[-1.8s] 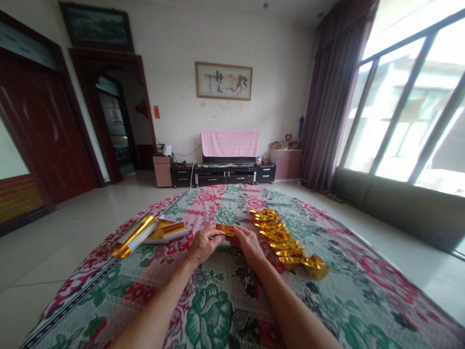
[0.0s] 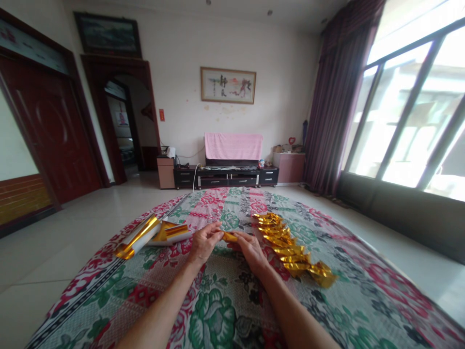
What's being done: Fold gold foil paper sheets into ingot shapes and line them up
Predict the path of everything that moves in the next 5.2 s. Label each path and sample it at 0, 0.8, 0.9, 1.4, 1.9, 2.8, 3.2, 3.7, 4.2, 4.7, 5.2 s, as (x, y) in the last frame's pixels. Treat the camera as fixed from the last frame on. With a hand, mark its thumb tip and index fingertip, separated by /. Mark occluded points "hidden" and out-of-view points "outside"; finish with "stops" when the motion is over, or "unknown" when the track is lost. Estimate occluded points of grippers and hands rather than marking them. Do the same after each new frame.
left hand: (222, 233)/(222, 223) (221, 231)/(221, 223) (221, 231)/(221, 223) (222, 232)/(222, 223) (222, 232)/(222, 224) (224, 235)/(223, 234) (223, 236)/(223, 236) (224, 236)/(223, 237) (225, 241)/(225, 241) stops
right hand: (235, 233)/(228, 233) (239, 230)/(227, 234) (237, 231)/(226, 235) (230, 237)/(226, 236) (230, 238)/(226, 236) (230, 238)/(227, 236) (230, 238)/(226, 238) (230, 238)/(225, 238) (229, 240)/(224, 241) stops

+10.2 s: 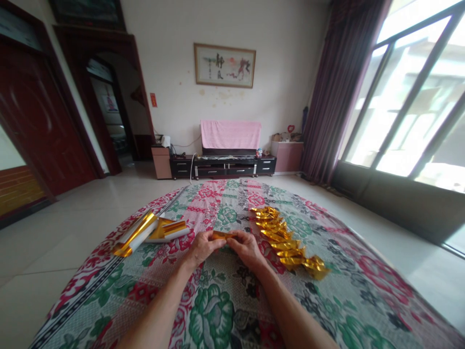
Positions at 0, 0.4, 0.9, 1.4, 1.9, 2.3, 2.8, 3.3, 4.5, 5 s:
left hand: (225, 240)/(224, 239) (225, 241)/(223, 241) (223, 240)/(220, 244) (219, 236)/(215, 246) (222, 241)/(222, 240) (223, 240)/(224, 241) (221, 241)/(221, 245) (219, 237)/(220, 238) (220, 243)/(221, 246) (220, 239)/(219, 243)

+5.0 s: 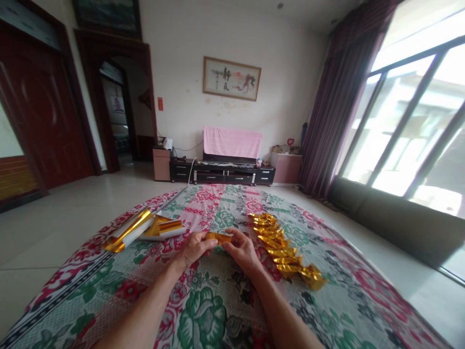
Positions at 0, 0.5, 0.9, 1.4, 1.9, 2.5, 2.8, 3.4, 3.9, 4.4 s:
left hand: (217, 240)/(215, 245) (216, 239)/(214, 243) (216, 239)/(213, 243) (216, 237)/(214, 241) (219, 232)/(219, 235) (220, 234)/(220, 235) (219, 232)/(217, 235) (221, 237)/(220, 236) (221, 238)/(221, 236) (221, 237)/(224, 231)
right hand: (223, 243)/(225, 232) (224, 242)/(226, 232) (224, 242)/(226, 233) (225, 241)/(226, 232) (219, 246)/(218, 237) (219, 245)/(218, 236) (220, 243)/(219, 236) (230, 234)/(224, 244) (226, 238)/(223, 245) (226, 238)/(223, 241)

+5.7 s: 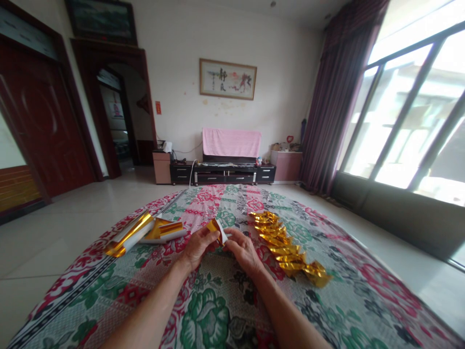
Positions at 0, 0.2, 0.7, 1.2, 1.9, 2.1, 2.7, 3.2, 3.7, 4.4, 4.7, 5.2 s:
gold foil paper sheet: (217, 231) (216, 232) (216, 235) (219, 232) (222, 242) (224, 242) (227, 237) (229, 235) (229, 233) (230, 236) (230, 235) (225, 243)
left hand: (219, 233)/(219, 232) (219, 235)/(220, 233) (216, 231)/(219, 231) (219, 232)/(218, 229) (223, 238)/(223, 240) (225, 240)/(224, 237) (221, 236)/(221, 223) (219, 242)/(230, 231) (228, 243)/(232, 240) (227, 243)/(229, 243) (225, 244)/(228, 243) (219, 250)/(224, 250)
right hand: (227, 242)/(223, 233) (228, 240)/(223, 232) (227, 239)/(224, 232) (225, 241)/(225, 230) (230, 237)/(227, 239) (229, 238)/(227, 241) (235, 234)/(233, 233) (237, 233)/(235, 230) (234, 234)/(233, 234) (233, 235)/(230, 234) (233, 235)/(230, 234) (231, 242)/(228, 233)

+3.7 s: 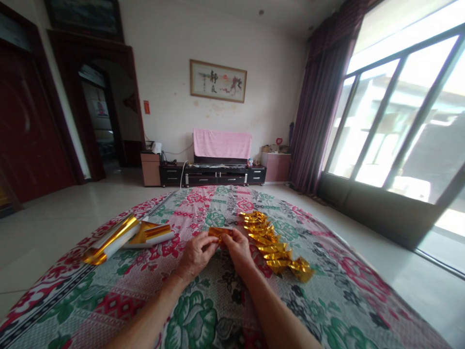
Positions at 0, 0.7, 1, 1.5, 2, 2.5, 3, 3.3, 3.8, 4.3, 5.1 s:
gold foil paper sheet: (218, 234) (218, 237) (218, 236) (214, 244) stops
left hand: (217, 244)/(221, 241) (215, 243)/(217, 244) (214, 245)/(217, 243) (207, 252)/(213, 251) (207, 253)/(211, 251) (208, 252)/(212, 251) (207, 254)/(209, 254) (207, 249)/(209, 252) (208, 246)/(207, 254) (207, 245)/(205, 254) (206, 245)/(207, 242)
right hand: (223, 234)/(222, 235) (221, 235)/(219, 234) (221, 236)/(219, 235) (220, 243)/(217, 234) (221, 251)/(214, 250) (220, 259)/(213, 253) (220, 252)/(216, 257) (221, 247)/(218, 253) (221, 246)/(220, 252) (222, 246)/(220, 251) (222, 247)/(221, 245)

